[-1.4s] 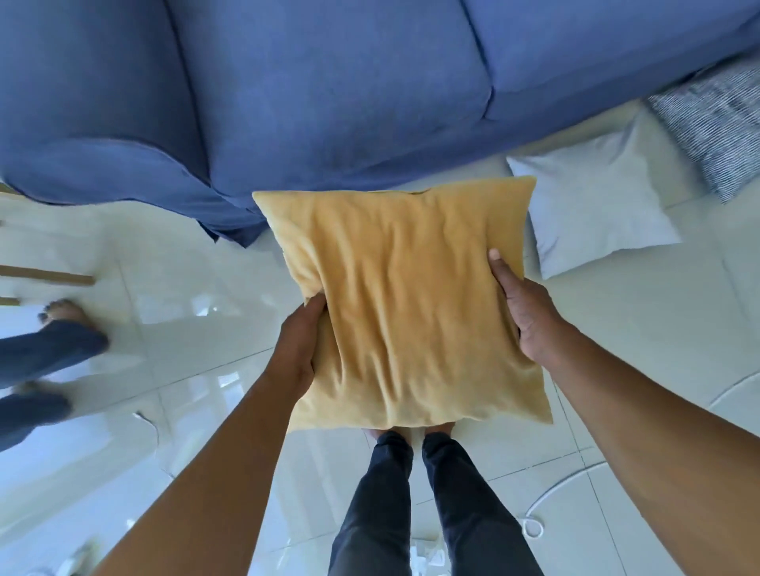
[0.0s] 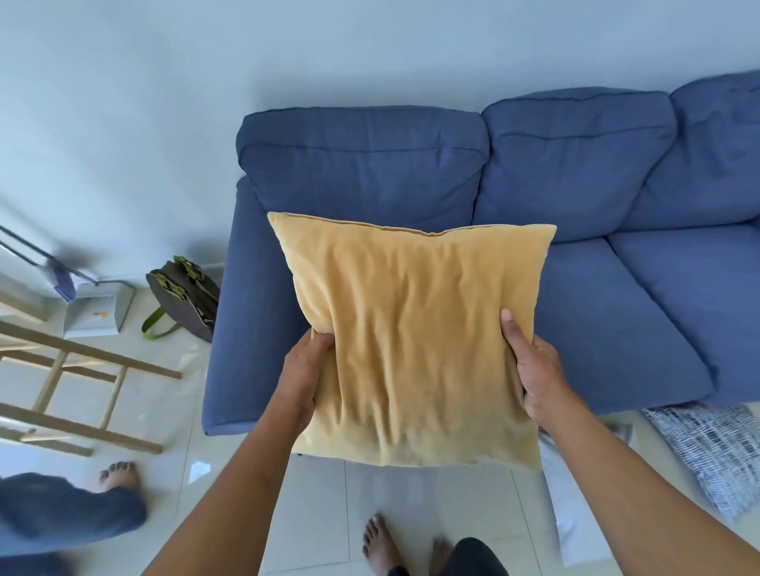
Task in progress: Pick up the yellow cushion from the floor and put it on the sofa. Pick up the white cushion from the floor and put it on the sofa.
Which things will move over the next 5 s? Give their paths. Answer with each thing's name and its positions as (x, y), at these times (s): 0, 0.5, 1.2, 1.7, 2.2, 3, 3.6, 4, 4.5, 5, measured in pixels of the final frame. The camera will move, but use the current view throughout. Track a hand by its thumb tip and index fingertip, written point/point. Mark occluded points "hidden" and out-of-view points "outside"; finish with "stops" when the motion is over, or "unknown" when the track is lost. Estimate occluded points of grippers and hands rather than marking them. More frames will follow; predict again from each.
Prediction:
yellow cushion: (416, 342) (406, 274) (391, 244) (390, 247) (390, 245) (380, 250) stops
left hand: (337, 334)/(350, 327) (348, 258)/(345, 253) (345, 243)/(349, 226) (332, 196)/(330, 197) (321, 175)/(324, 178) (357, 210)/(363, 215) (464, 245)/(450, 225) (566, 316)/(554, 282) (727, 453)/(724, 409) outside
right hand: (502, 310)/(488, 323) (478, 214)/(476, 227) (437, 221)/(442, 208) (443, 182)/(452, 186) (461, 161)/(462, 157) (469, 176)/(468, 180) (514, 253)/(541, 237) (618, 348)/(667, 338) outside outside

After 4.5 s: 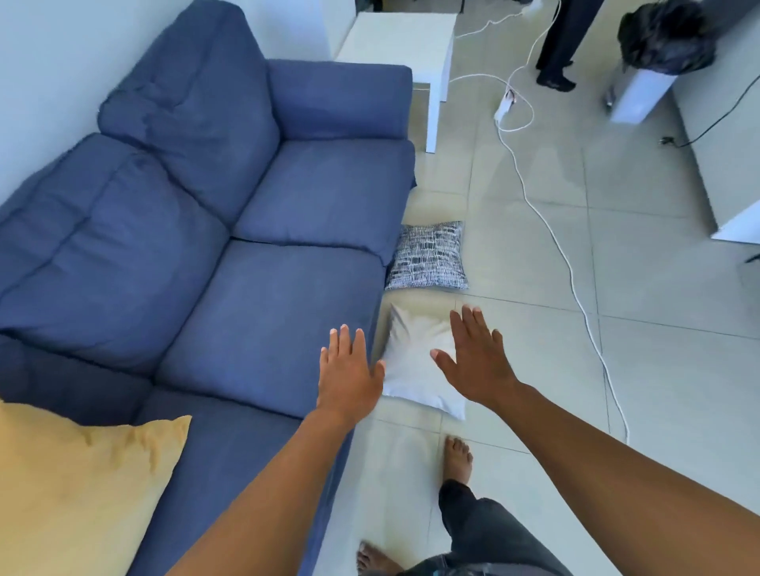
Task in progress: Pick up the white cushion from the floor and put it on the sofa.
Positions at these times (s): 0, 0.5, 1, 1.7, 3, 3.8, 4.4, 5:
white cushion: (422, 360) (422, 360) (422, 360) (428, 353) (438, 294) (342, 272) (248, 271) (196, 280)
left hand: (382, 355)/(357, 325) (433, 319)/(413, 296) (417, 308)/(402, 295) (403, 335)/(391, 335) (402, 265)/(402, 266) (277, 256)/(279, 258) (175, 260)/(176, 266) (160, 280)/(149, 288)
right hand: (440, 346)/(460, 310) (479, 313)/(494, 290) (461, 313)/(478, 298) (445, 344)/(462, 337) (466, 257)/(475, 268) (343, 213)/(355, 216) (217, 195)/(228, 195) (193, 224)/(192, 215)

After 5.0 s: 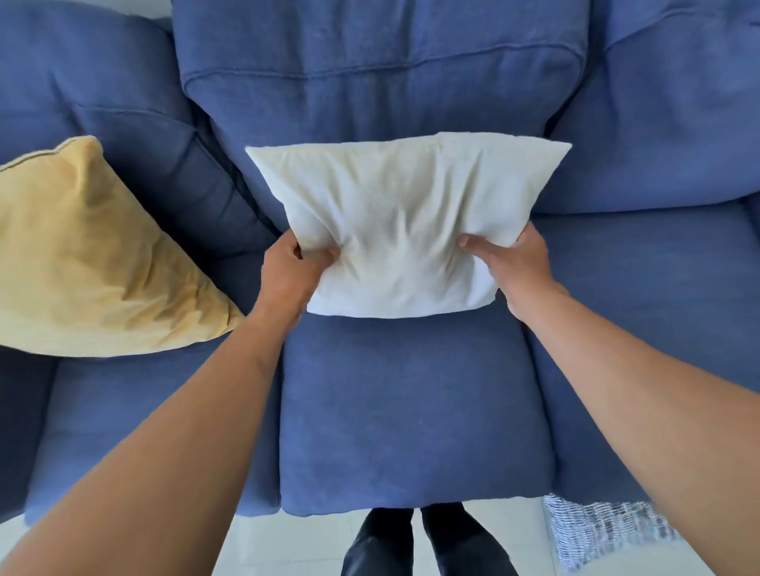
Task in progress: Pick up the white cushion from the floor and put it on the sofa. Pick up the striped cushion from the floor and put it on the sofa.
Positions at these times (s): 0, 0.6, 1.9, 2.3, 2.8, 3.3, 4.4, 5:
white cushion: (406, 226) (399, 225) (362, 230) stops
striped cushion: (606, 528) (606, 528) (606, 528) (606, 528) (606, 528) (606, 528) (613, 504) outside
left hand: (338, 254)/(326, 235) (331, 246)/(322, 240) (715, 525)/(693, 433) outside outside outside/(752, 553) (637, 484)/(605, 459) outside
right hand: (458, 243)/(480, 217) (449, 236)/(464, 222) outside outside outside outside (658, 531)/(642, 534) outside

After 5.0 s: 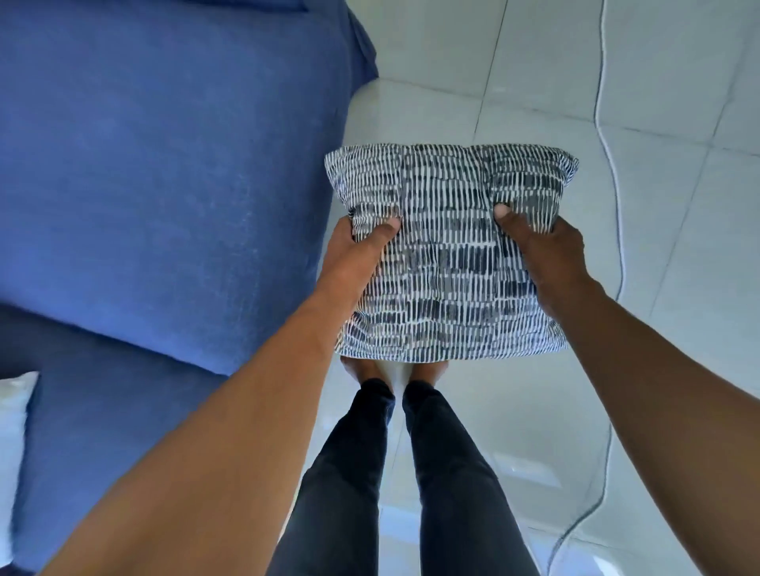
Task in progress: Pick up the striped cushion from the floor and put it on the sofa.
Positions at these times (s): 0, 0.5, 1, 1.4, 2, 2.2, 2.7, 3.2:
striped cushion: (449, 253) (313, 85) outside hidden outside outside outside outside
left hand: (398, 212)/(374, 207) (87, 75)/(109, 84) outside outside outside outside outside outside
right hand: (501, 205)/(512, 206) outside unknown

